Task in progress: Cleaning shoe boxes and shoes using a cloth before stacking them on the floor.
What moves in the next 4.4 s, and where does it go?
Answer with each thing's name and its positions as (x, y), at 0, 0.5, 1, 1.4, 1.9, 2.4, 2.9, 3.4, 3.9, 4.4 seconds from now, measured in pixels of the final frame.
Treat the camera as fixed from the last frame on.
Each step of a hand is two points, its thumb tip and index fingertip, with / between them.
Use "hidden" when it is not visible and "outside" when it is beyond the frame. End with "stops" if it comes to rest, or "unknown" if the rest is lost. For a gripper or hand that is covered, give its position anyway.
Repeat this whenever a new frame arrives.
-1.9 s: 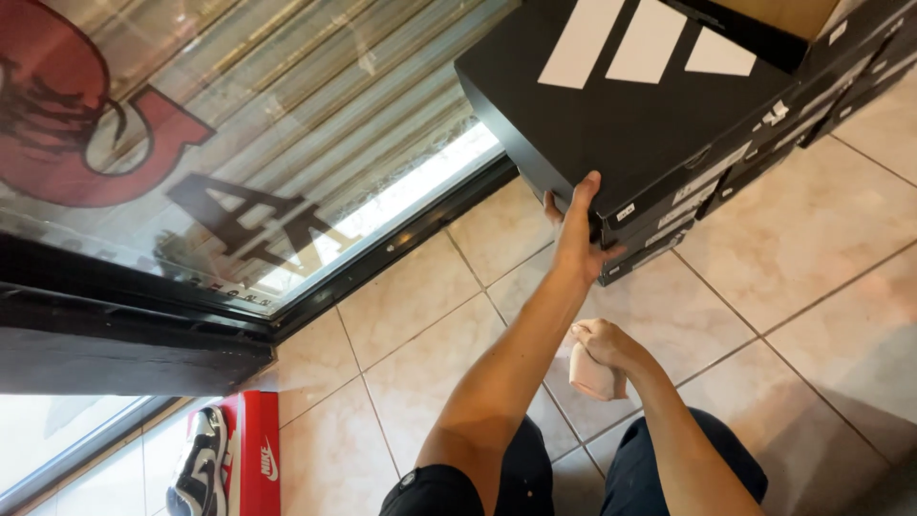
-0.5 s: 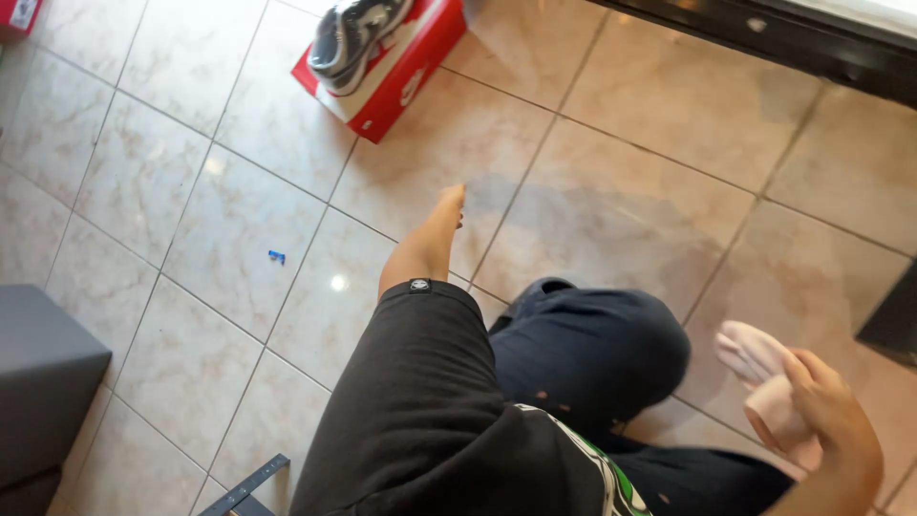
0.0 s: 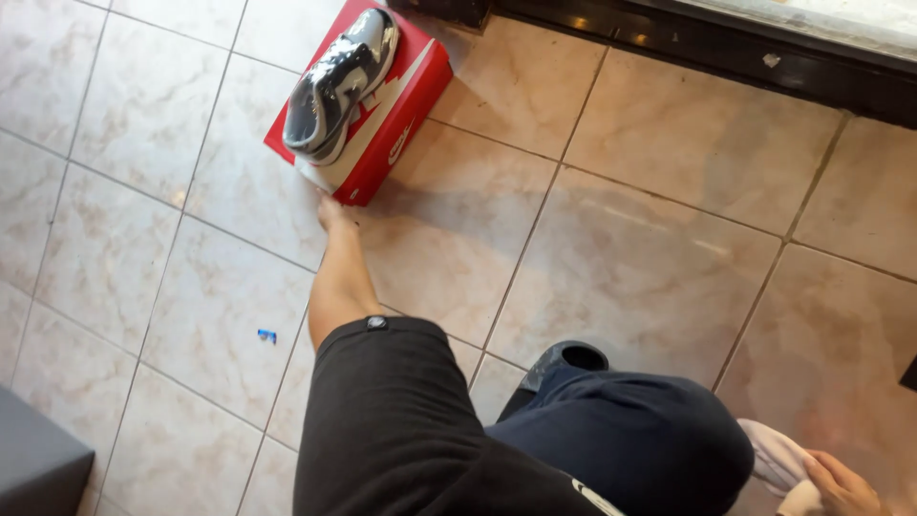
pale pink cloth: (781, 462) (734, 371) (716, 300) outside outside outside outside outside outside outside
red Nike shoe box: (365, 112) (372, 140) (564, 202) (871, 256) outside stops
black and grey sneaker: (340, 86) (348, 117) (553, 189) (806, 225) outside outside outside outside outside outside
left hand: (314, 188)/(330, 188) (352, 200)/(348, 205) (493, 262)/(462, 255) (678, 278)/(659, 239) (916, 291)/outside outside outside outside outside (910, 293)/outside
right hand: (806, 459)/(794, 451) (757, 350)/(740, 344) (710, 305)/(712, 274) outside outside outside outside outside outside outside

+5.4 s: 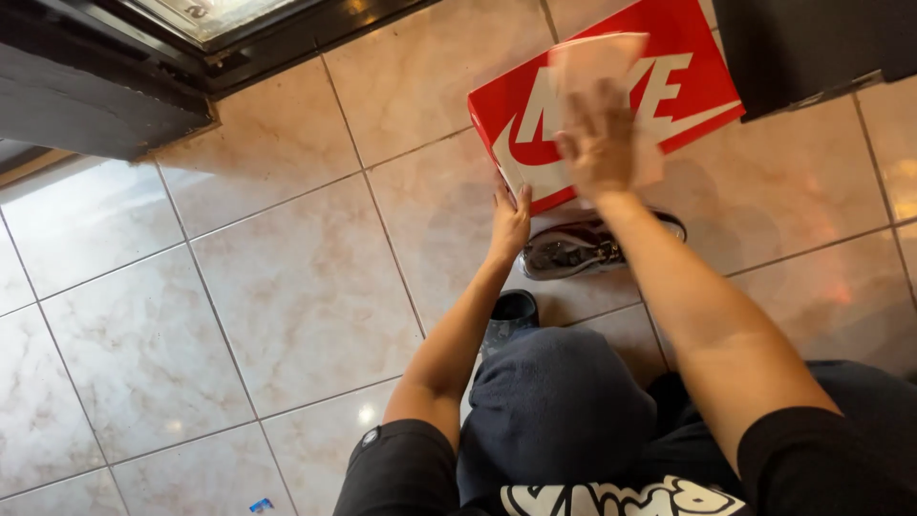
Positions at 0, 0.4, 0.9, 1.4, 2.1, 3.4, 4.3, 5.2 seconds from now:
pale pink cloth: (602, 86) (470, 139) (653, 73) (468, 132) (583, 200) (651, 254) (570, 232) (818, 213)
red Nike shoe box: (602, 103) (576, 106) (557, 102) (558, 100) (554, 112) outside hidden hidden
left hand: (527, 191)/(504, 167) (473, 200)/(459, 178) (469, 194)/(461, 174) (463, 193)/(453, 175) (444, 94)/(399, 76) (591, 90)/(614, 38) unknown
right hand: (557, 121)/(578, 85) (469, 181)/(453, 152) (613, 86)/(634, 47) (475, 174)/(454, 142) (611, 138)/(635, 160) (641, 228)/(651, 204) (571, 225)/(578, 214) (904, 178)/(861, 150)

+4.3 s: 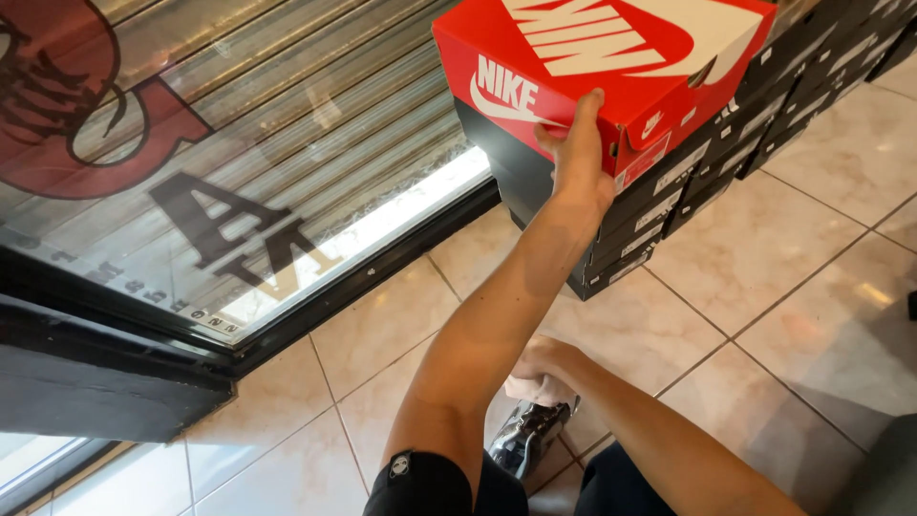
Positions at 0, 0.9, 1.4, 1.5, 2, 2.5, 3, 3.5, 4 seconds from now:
pale pink cloth: (533, 387) (609, 298) (698, 167) (699, 167) (692, 154) (670, 187) (656, 232) (562, 320) (602, 298)
red Nike shoe box: (602, 72) (611, 59) (596, 59) (599, 50) (609, 32) (602, 64) (630, 54) stops
black and grey sneaker: (530, 433) (530, 433) (530, 433) (530, 433) (530, 433) (530, 433) (535, 396) (484, 365) (484, 31)
left hand: (593, 100)/(540, 129) (592, 87)/(540, 138) (609, 118)/(564, 152) (605, 115)/(563, 149) (597, 111)/(550, 142) (515, 460)/(493, 402) (530, 489)/(511, 441) (488, 394)/(463, 370) (494, 70)/outside
right hand: (529, 380)/(536, 371) (625, 265)/(609, 261) (709, 138)/(703, 94) (708, 134)/(703, 94) (709, 109)/(729, 59) (692, 142)/(716, 83) (685, 203)/(715, 148) (573, 310)/(561, 275) (609, 292)/(620, 260)

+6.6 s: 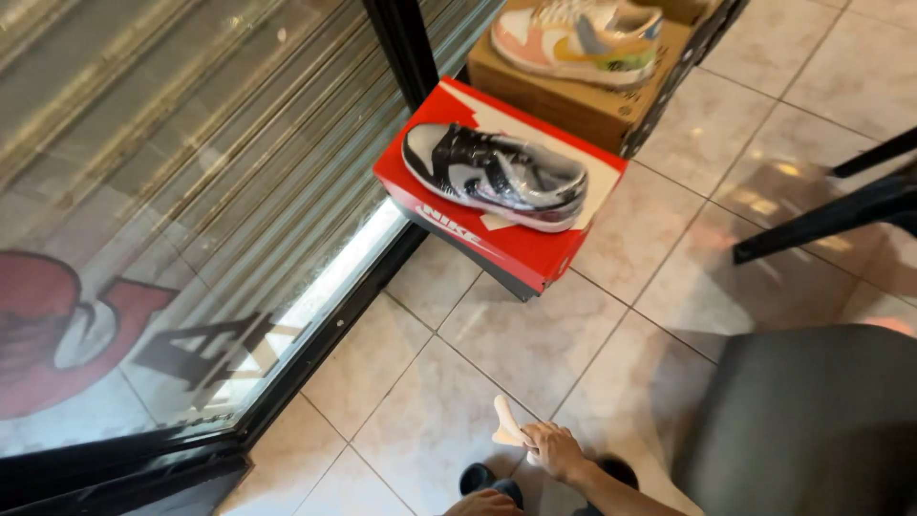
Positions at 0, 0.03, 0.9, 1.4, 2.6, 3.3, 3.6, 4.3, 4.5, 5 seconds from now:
pale pink cloth: (512, 427) (512, 431) (669, 453) (701, 443) (623, 219) (627, 234) (628, 234) (634, 320) (574, 310) (611, 344)
red Nike shoe box: (499, 186) (499, 186) (499, 186) (499, 186) (499, 186) (499, 186) (499, 186) (499, 186) (499, 186) (474, 216)
black and grey sneaker: (494, 176) (494, 176) (494, 176) (494, 176) (494, 176) (494, 176) (494, 176) (494, 176) (494, 176) (473, 211)
brown cardboard shoe box with pastel sneaker on its lid: (580, 69) (580, 69) (580, 69) (580, 69) (530, 57) (541, 45) (537, 45) (507, 78) stops
right hand: (526, 449)/(520, 423) (531, 453)/(524, 430) (694, 492)/(681, 464) (671, 440)/(666, 411) (587, 194)/(587, 191) (599, 211)/(592, 206) (599, 212)/(596, 215) (601, 300)/(611, 303) (552, 284)/(550, 288) (576, 314)/(570, 317)

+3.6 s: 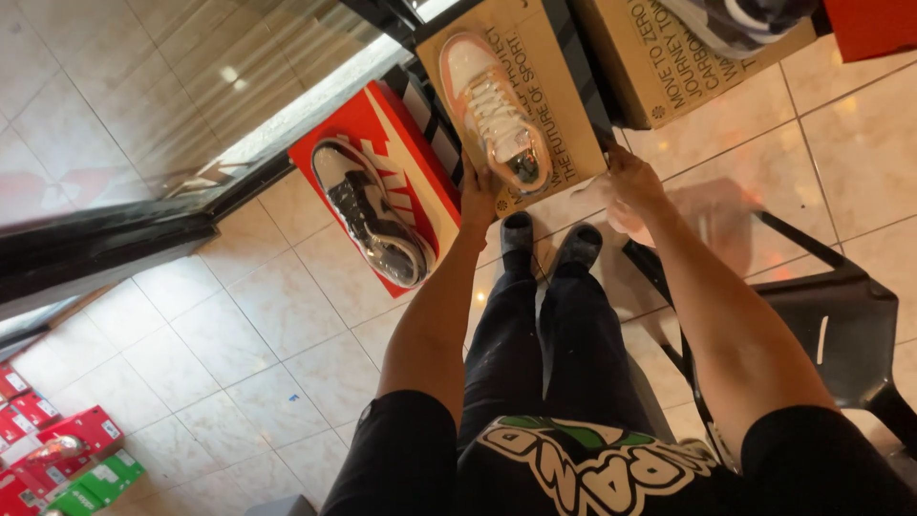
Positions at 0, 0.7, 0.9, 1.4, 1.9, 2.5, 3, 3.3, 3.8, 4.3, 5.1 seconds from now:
pale pink cloth: (619, 212) (549, 303) (486, 286) (515, 306) (514, 294) (518, 298) (529, 331) (619, 345) (658, 307) (554, 269) (519, 239)
red Nike shoe box: (378, 186) (378, 186) (378, 186) (410, 203) (416, 199) (423, 193) (341, 223) stops
black and grey sneaker: (370, 212) (370, 212) (370, 212) (404, 224) (408, 219) (413, 212) (329, 241) stops
brown cardboard shoe box with pastel sneaker on its lid: (513, 103) (402, 171) (402, 171) (402, 171) (402, 171) (402, 171) (402, 171) (402, 171) (402, 171) (402, 171) (412, 138)
left hand: (492, 169)/(475, 146) (461, 301)/(471, 293) (365, 292)/(365, 289) (354, 229)/(390, 233) (369, 248)/(400, 245) (367, 243)/(396, 243) (370, 314)/(391, 316) (434, 351)/(442, 362) (482, 275)/(488, 291) (405, 242)/(400, 247) (402, 231)/(425, 237)
right hand: (611, 164)/(611, 156) (534, 267)/(548, 265) (479, 251)/(485, 238) (505, 261)/(504, 251) (499, 240)/(505, 220) (506, 251)/(503, 226) (506, 308)/(512, 290) (595, 306)/(594, 305) (642, 263)/(646, 257) (517, 222)/(517, 217) (517, 191)/(520, 205)

